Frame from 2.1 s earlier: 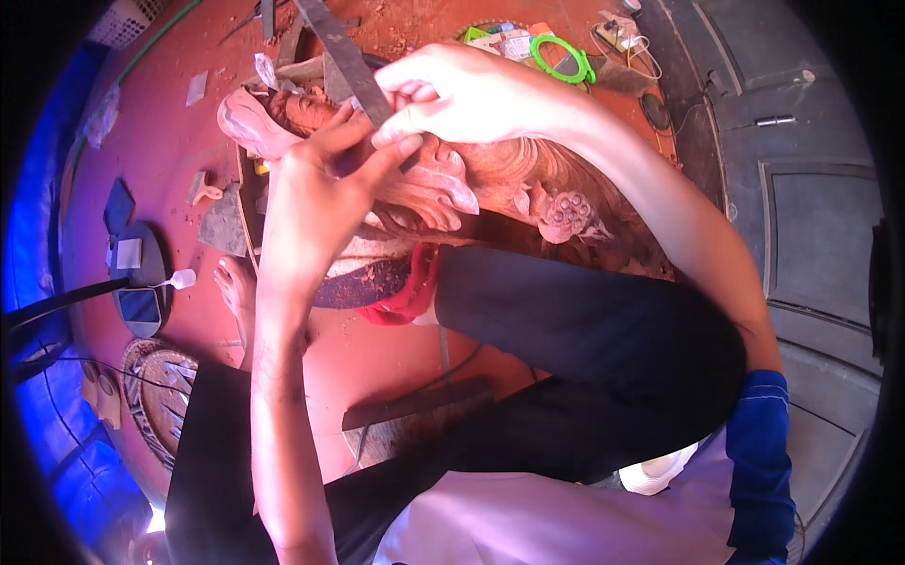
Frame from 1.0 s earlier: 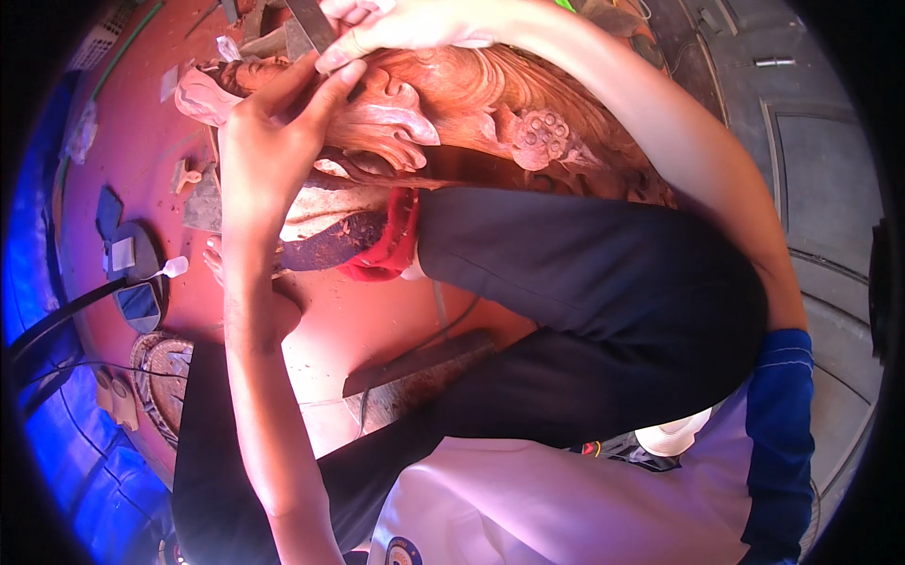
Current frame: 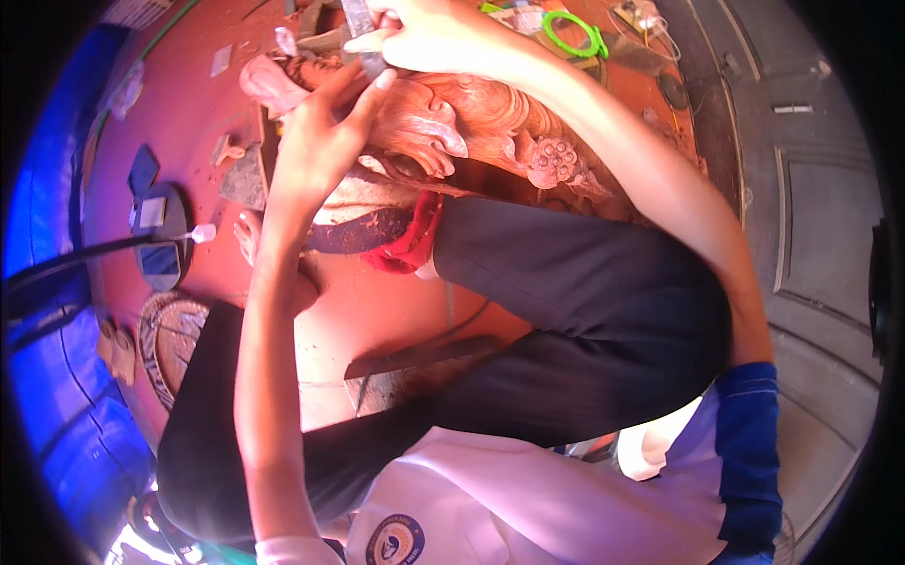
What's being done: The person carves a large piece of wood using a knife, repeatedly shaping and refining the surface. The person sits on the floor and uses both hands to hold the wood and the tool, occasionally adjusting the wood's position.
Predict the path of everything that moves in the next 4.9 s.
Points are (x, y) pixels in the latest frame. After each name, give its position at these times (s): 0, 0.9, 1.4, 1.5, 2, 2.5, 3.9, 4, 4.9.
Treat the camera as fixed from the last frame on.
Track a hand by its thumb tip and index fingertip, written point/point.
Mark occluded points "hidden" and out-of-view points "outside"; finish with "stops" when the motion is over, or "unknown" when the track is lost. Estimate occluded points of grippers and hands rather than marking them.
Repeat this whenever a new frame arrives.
long flat dark steel carving knife: (356, 17) outside (338, 10) (346, 9) (337, 46) (350, 40) (331, 17) (332, 19) (309, 17)
left hand: (386, 82)/(363, 65) (398, 130)/(360, 61) (389, 97)/(383, 84) (380, 93)/(381, 79) (384, 93)/(374, 67) (386, 91)/(370, 69) (378, 82)/(369, 73) (375, 87)/(366, 85) (364, 91)/(357, 78)
right hand: (348, 52)/(357, 46) (363, 72)/(364, 59) (361, 85)/(350, 73) (369, 79)/(356, 68) (361, 89)/(331, 80) (360, 76)/(340, 70) (343, 81)/(328, 66) (343, 79)/(332, 66) (338, 81)/(324, 73)

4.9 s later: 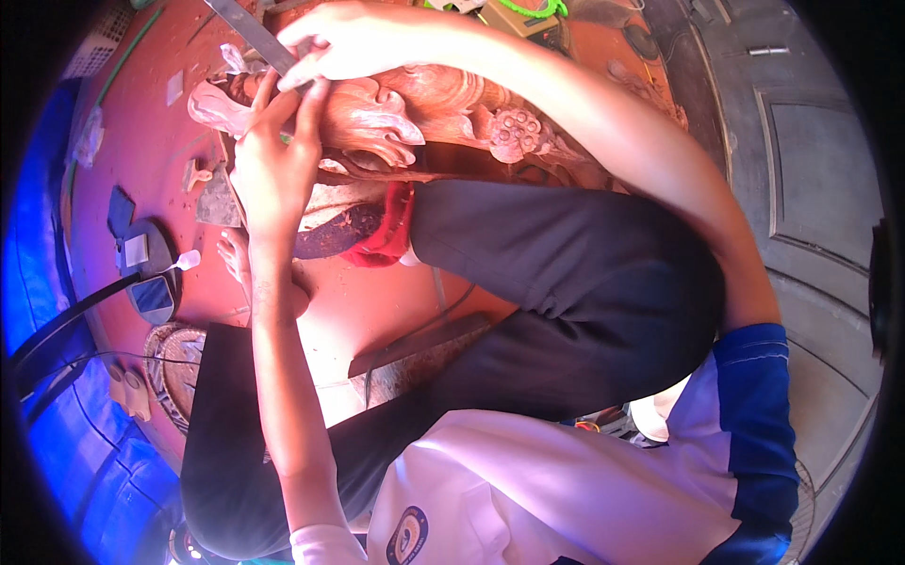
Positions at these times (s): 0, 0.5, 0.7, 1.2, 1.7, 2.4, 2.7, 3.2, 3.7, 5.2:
long flat dark steel carving knife: (250, 28) (269, 27) (286, 27) outside outside outside outside outside outside outside
left hand: (319, 91)/(311, 78) (329, 80)/(315, 76) (336, 85)/(319, 78) (160, 96)/(178, 64) (169, 247)/(171, 224) (187, 193)/(189, 167) (170, 160)/(177, 139) (204, 205)/(209, 177) (441, 89)/(418, 5) (463, 69)/(428, 28)
right hand: (291, 86)/(276, 81) (296, 78)/(268, 71) (309, 79)/(284, 76) outside outside outside outside outside (449, 48)/(441, 43) (450, 46)/(444, 45)

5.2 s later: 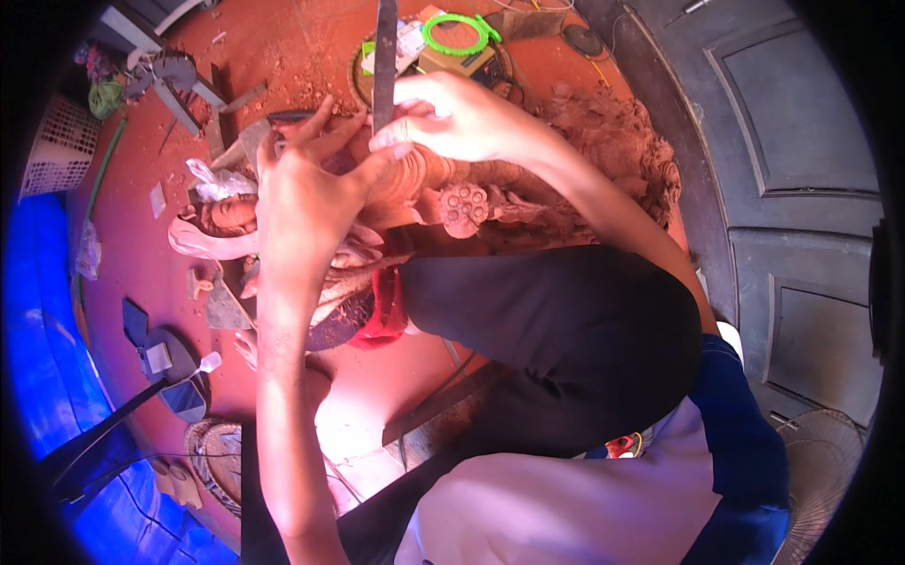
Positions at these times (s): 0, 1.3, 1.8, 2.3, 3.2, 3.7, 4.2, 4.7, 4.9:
long flat dark steel carving knife: (385, 59) (378, 97) (371, 76) (369, 72) hidden hidden hidden hidden hidden
left hand: (398, 154)/(355, 120) (383, 145)/(353, 122) (396, 140)/(360, 117) (383, 139)/(348, 111) (374, 134)/(338, 125) (410, 155)/(379, 106) (410, 155)/(346, 133) (414, 160)/(364, 129) (381, 175)/(338, 167)
right hand: (380, 133)/(376, 131) (374, 121)/(376, 124) (368, 108)/(391, 115) (360, 108)/(351, 107) (357, 95)/(349, 102) (366, 132)/(360, 122) (387, 117)/(376, 108) (399, 140)/(389, 130) (398, 148)/(386, 139)

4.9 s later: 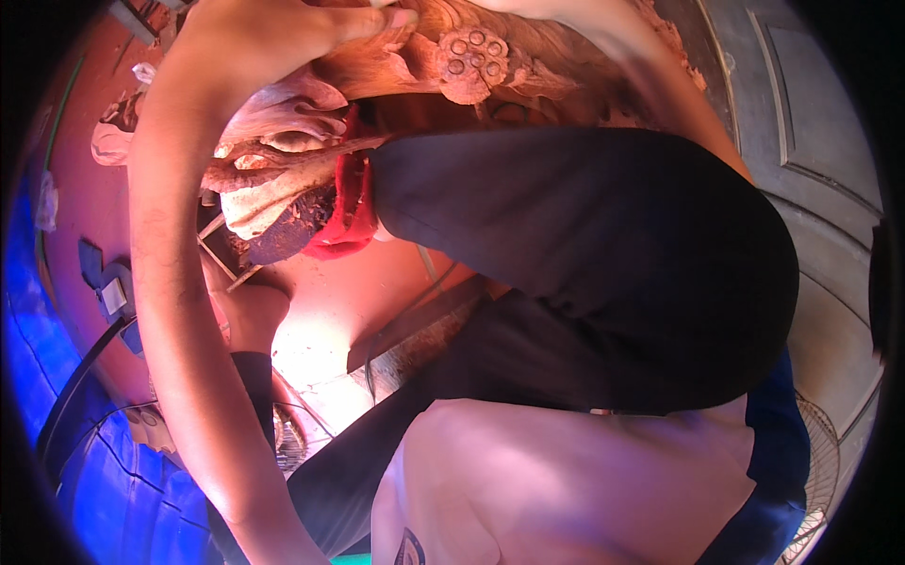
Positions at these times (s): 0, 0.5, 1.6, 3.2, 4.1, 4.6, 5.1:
left hand: (362, 24)/(305, 23) (397, 5)/outside outside (391, 6)/outside outside/(309, 13) outside (233, 32)/outside

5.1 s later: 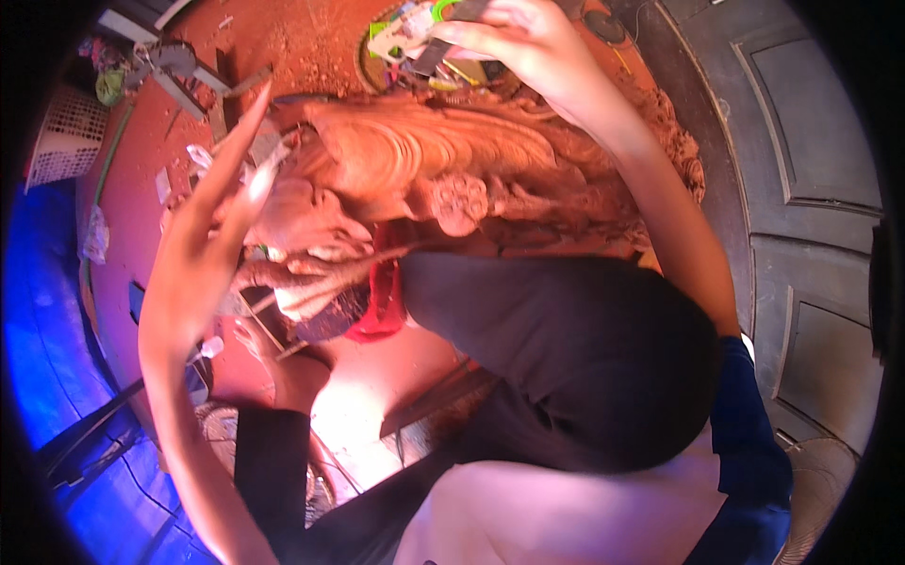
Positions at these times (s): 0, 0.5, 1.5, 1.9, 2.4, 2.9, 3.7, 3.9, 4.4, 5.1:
long flat dark steel carving knife: (461, 17) outside (146, 129) (195, 157) (154, 133) (115, 224) (161, 77) (183, 82) (105, 176) (281, 464)
left hand: (276, 181)/(265, 109) (177, 390)/(182, 390) (94, 385)/(129, 331) (85, 441)/(124, 299) (102, 427)/(109, 297) (81, 454)/(98, 332) (109, 243)/(104, 222) (133, 229)/(128, 208) (78, 316)/(114, 259) (271, 464)/(279, 461)
right hand: (438, 29)/(433, 30) outside (109, 278)/(121, 271) (131, 285)/(146, 280) (93, 228)/(123, 230) (57, 330)/(85, 315) (95, 150)/(117, 154) (142, 177)/(146, 173) (158, 279)/(155, 271) (181, 291)/(201, 288)

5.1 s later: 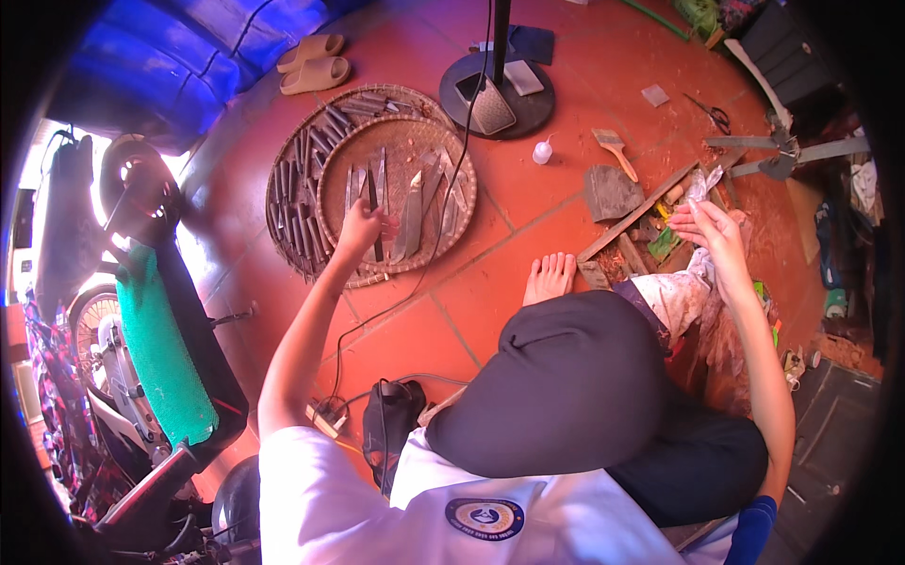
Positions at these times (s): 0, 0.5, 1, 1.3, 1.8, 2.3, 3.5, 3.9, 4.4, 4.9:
long flat dark steel carving knife: (375, 212) (406, 216) (432, 218) stops
left hand: (385, 204)/(385, 212) (415, 212)/(403, 218) (372, 220)/(365, 227) (388, 236)/(373, 241) (385, 248)/(367, 247) (399, 234)/(382, 235) (415, 219)/(402, 215) (413, 212)/(394, 212) (413, 206)/(399, 207) (414, 190)/(399, 193)
right hand: (696, 204)/(680, 209) (688, 213)/(676, 219) (652, 228)/(644, 235) (512, 213)/(516, 209) (432, 244)/(427, 234) (498, 286)/(495, 278) (495, 269)/(496, 268) stops

